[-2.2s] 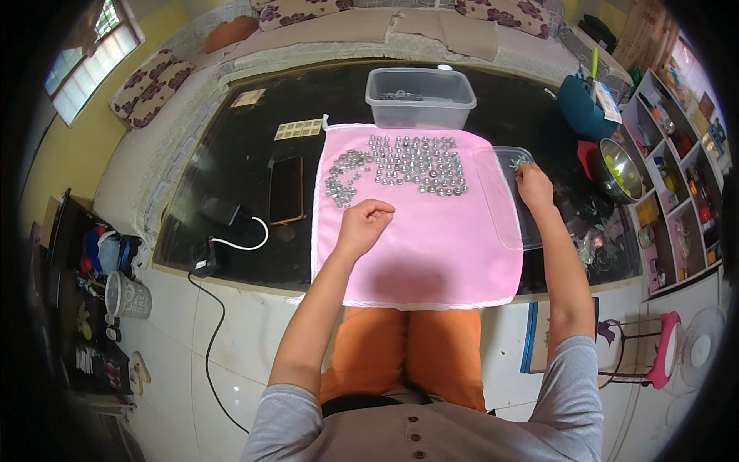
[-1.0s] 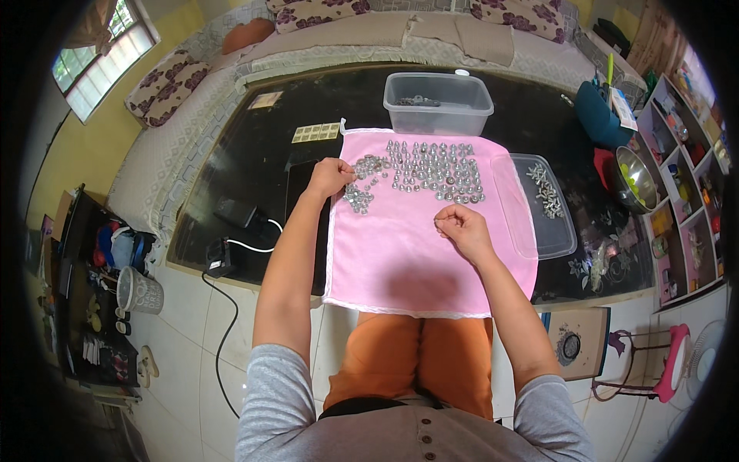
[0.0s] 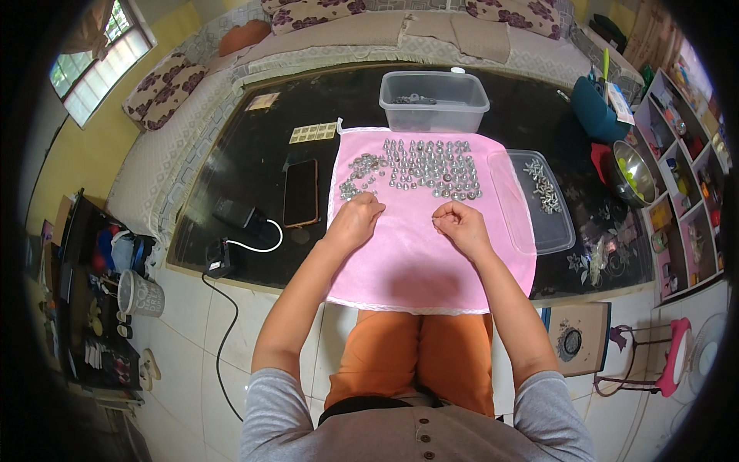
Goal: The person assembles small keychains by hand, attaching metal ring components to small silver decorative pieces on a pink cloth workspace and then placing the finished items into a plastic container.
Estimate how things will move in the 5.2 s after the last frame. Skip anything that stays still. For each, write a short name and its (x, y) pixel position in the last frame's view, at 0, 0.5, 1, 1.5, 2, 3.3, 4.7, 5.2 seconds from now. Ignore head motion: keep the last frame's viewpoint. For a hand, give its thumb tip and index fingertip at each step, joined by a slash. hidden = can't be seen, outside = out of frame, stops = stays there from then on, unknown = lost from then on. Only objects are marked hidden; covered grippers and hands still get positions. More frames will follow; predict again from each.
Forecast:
left hand: (379, 212)/(382, 208) (429, 218)/(428, 212) (431, 220)/(431, 215) (433, 219)/(429, 212) (411, 210)/(409, 202) (427, 219)/(428, 214) stops

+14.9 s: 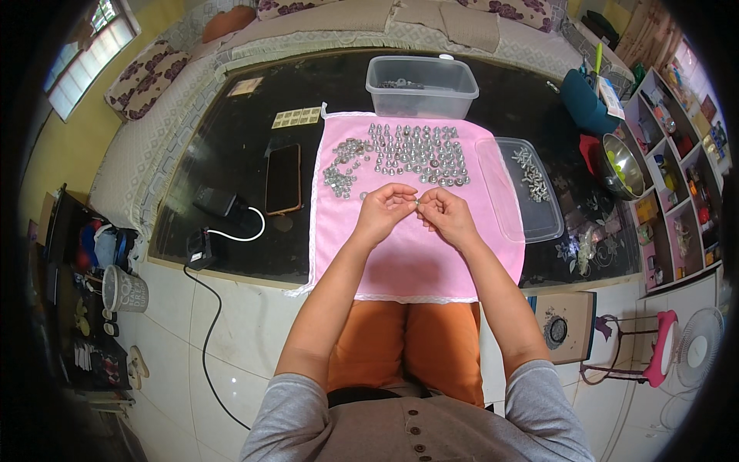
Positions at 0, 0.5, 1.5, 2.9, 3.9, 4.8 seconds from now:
small silver screw: (417, 201) (408, 173) hidden hidden hidden hidden
silver metal washer: (417, 202) (407, 174) hidden hidden hidden hidden
small silver screw: hidden hidden hidden (509, 169) (419, 203) (419, 199)
silver metal washer: (363, 195) hidden hidden hidden hidden (418, 200)
small silver nut: (416, 201) (406, 173) hidden hidden hidden hidden
left hand: (413, 205)/(413, 193) (405, 182)/(405, 170) (397, 205)/(396, 194) (395, 207)/(395, 199) (362, 198)/(360, 195) (413, 202)/(412, 198)
right hand: (420, 205)/(421, 206) (417, 207)/(419, 207) (416, 208)/(417, 207) (513, 176)/(515, 174) (420, 205)/(424, 202) (421, 203)/(425, 202)

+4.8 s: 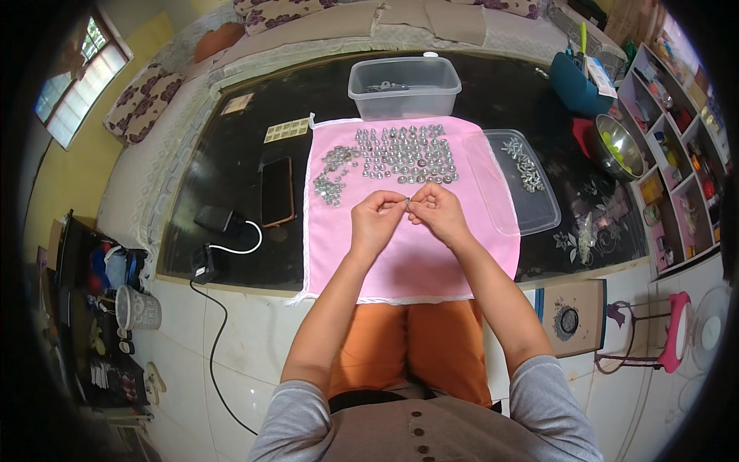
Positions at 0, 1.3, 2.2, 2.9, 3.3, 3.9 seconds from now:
small silver nut: hidden (393, 195) (400, 203) (404, 207) (404, 205) (403, 201)
left hand: (403, 204)/(402, 200) (388, 200)/(388, 191) (398, 207)/(398, 195) (400, 211)/(404, 203) (401, 211)/(403, 201) (399, 207)/(399, 197)

